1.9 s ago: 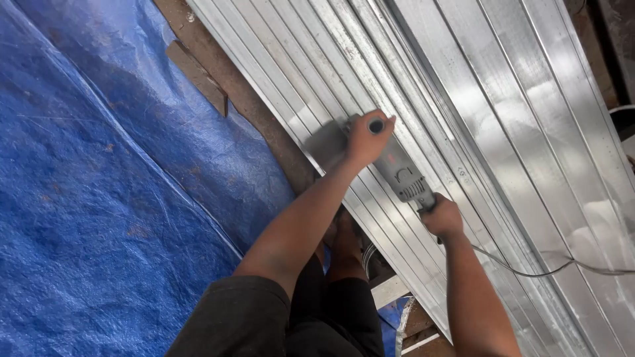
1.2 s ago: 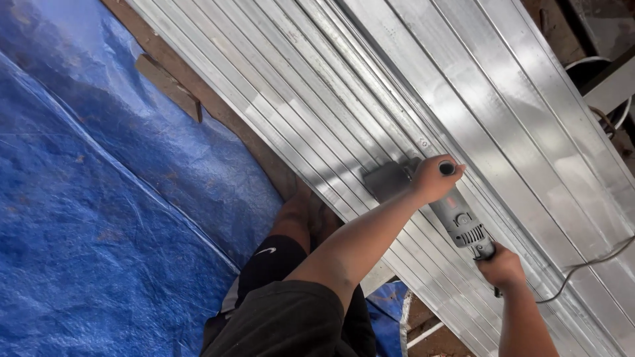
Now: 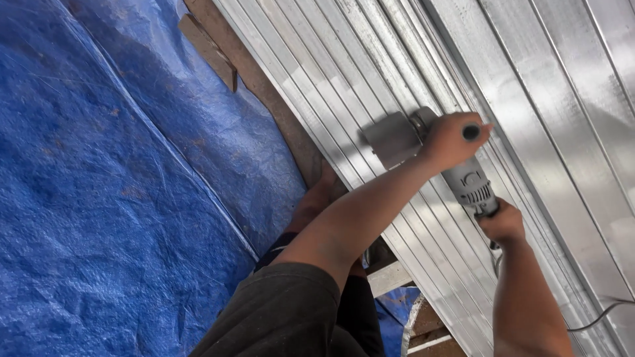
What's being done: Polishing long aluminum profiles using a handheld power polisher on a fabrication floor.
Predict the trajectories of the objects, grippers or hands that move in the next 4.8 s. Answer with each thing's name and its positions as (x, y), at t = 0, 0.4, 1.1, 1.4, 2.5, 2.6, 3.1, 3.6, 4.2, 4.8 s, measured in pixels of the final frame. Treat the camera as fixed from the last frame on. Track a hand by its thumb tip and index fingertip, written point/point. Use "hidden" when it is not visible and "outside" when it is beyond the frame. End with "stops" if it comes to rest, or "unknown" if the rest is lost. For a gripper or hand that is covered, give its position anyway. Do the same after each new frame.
grey corded drum polisher: (458, 170) (486, 208) (434, 114) (447, 135) (488, 142) (470, 115) (456, 90) (522, 200) (545, 197) (515, 146)
left hand: (487, 124)/(476, 140) (515, 182)/(507, 188) (455, 61)/(448, 73) (473, 96)/(465, 109) (526, 94)/(506, 114) (501, 60)/(483, 77) (474, 34)/(467, 47) (563, 165)/(544, 178) (604, 158)/(587, 171) (550, 92)/(531, 108)
right hand: (480, 215)/(490, 201) (506, 262)/(519, 249) (466, 176)/(476, 158) (474, 191)/(483, 174) (500, 201)/(516, 188) (500, 179)/(501, 169) (486, 157)/(493, 144) (546, 257)/(550, 246) (568, 259)/(573, 252) (549, 205)/(557, 196)

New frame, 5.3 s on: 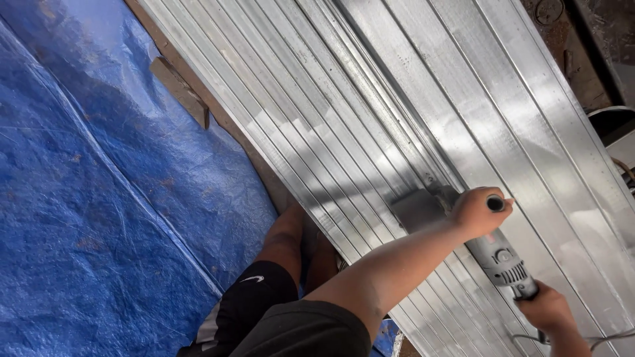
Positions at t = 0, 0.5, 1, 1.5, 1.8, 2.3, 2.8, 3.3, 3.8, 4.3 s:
grey corded drum polisher: (484, 239) (423, 153) (381, 94) (430, 155) (459, 197) (415, 150) (383, 96) (429, 169) (429, 185) (398, 118)
left hand: (511, 204)/(497, 216) (440, 99)/(432, 113) (389, 27)/(391, 38) (453, 103)/(442, 120) (495, 152)/(475, 163) (441, 97)/(434, 111) (405, 32)/(390, 47) (451, 122)/(451, 128) (452, 136)/(435, 152) (412, 56)/(400, 72)
right hand: (517, 299)/(524, 288) (457, 211)/(462, 204) (421, 155)/(428, 146) (460, 212)/(470, 202) (478, 252)/(488, 245) (441, 210)/(450, 202) (404, 158)/(415, 158) (459, 228)/(468, 216) (459, 247)/(468, 236) (436, 183)/(443, 177)

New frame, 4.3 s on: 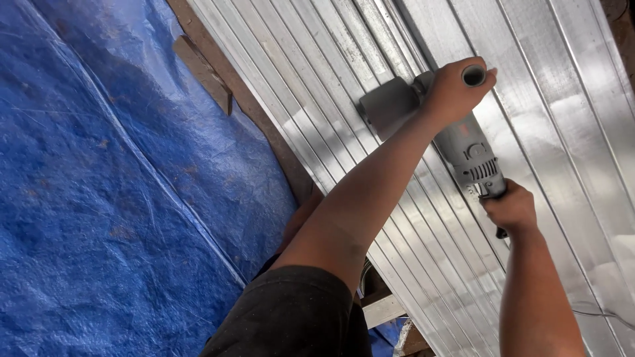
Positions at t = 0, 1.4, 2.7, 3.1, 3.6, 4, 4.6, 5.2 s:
grey corded drum polisher: (457, 131) (513, 178) (436, 97) (434, 127) (468, 172) (424, 108) (416, 75) (452, 124)
left hand: (496, 72)/(478, 87) (573, 148)/(549, 157) (478, 33)/(468, 43) (476, 72)/(458, 88) (516, 123)/(499, 139) (459, 38)/(449, 54) outside/(440, 9) (484, 57)/(469, 75)
right hand: (486, 199)/(491, 192) (524, 234)/(528, 222) (456, 170)/(459, 159) (455, 195)/(455, 183) (488, 236)/(493, 227) (446, 178)/(454, 174) (449, 146)/(454, 143) (496, 192)/(500, 191)

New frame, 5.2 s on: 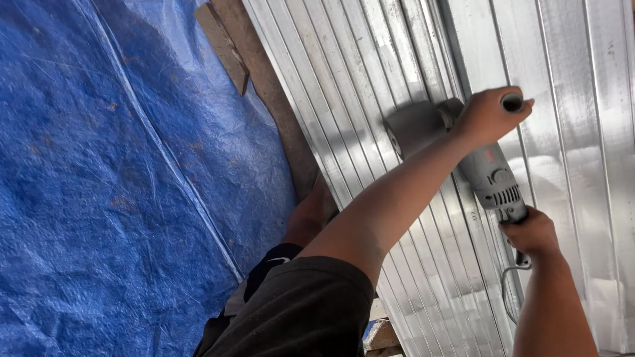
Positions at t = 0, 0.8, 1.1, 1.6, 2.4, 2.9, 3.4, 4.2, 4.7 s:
grey corded drum polisher: (481, 157) (461, 118) (468, 176) (443, 164) (447, 141) (434, 203) (394, 125) (411, 195) (389, 187)
left hand: (535, 105)/(515, 118) (515, 53)/(508, 60) (510, 128)/(492, 141) (477, 111)/(473, 120) (486, 81)/(482, 87) (465, 160)/(451, 174) (419, 61)/(415, 67) (436, 146)/(429, 160) (411, 137)/(405, 143)
right hand: (507, 227)/(510, 226) (476, 190)/(483, 185) (487, 242)/(493, 238) (463, 231)/(476, 222) (473, 211)/(481, 205) (457, 267)/(461, 262) (418, 194)/(430, 184) (433, 263)/(446, 250) (408, 258)/(423, 246)

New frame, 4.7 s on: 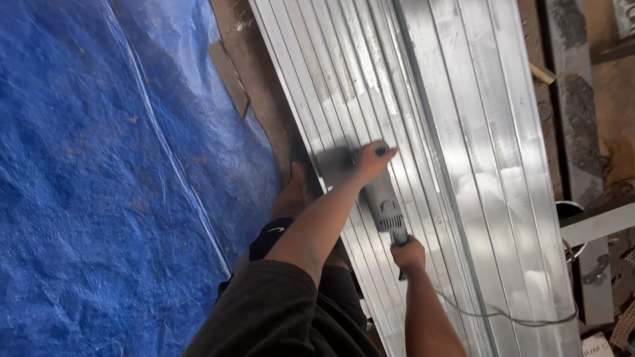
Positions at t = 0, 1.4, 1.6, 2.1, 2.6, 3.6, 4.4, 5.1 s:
grey corded drum polisher: (378, 188) (381, 181) (375, 176) (350, 116) (363, 129) (345, 121) (360, 116) (395, 162)
left hand: (397, 148)/(391, 153) (399, 143)/(397, 153) (392, 134)/(390, 145) (364, 65)/(364, 77) (382, 78)/(379, 92) (362, 74)/(361, 81) (383, 66)/(381, 76) (424, 121)/(419, 131)
right hand: (392, 248)/(403, 239) (391, 229)/(396, 225) (382, 225)/(388, 222) (358, 169)/(367, 165) (373, 180)/(382, 178) (353, 171)/(363, 168) (362, 172)/(373, 167) (399, 218)/(403, 215)

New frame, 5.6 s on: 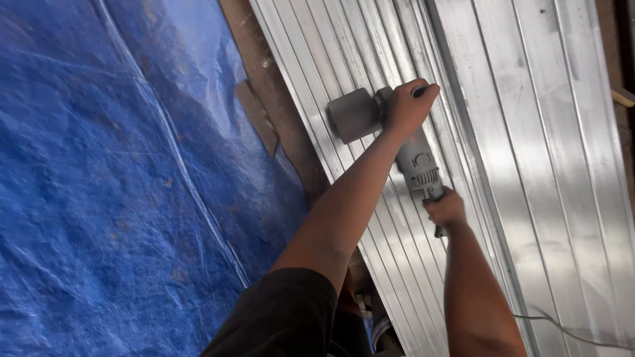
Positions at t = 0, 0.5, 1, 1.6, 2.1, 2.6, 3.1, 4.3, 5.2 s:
grey corded drum polisher: (412, 145) (441, 158) (472, 226) (436, 135) (469, 140) (498, 222) (472, 176) (505, 220) (474, 118)
left hand: (434, 89)/(432, 100) (477, 113)/(469, 123) (510, 193)/(504, 202) (466, 76)/(464, 84) (517, 87)/(507, 86) (543, 187)/(534, 197) (512, 131)/(503, 135) (554, 188)/(543, 195) (524, 51)/(502, 69)
right hand: (428, 204)/(436, 193) (452, 216)/(459, 206) (475, 279)/(484, 272) (451, 195)/(459, 187) (474, 205)/(482, 199) (502, 278)/(506, 271) (487, 236)/(499, 226) (514, 275)/(518, 265) (484, 187)/(488, 183)

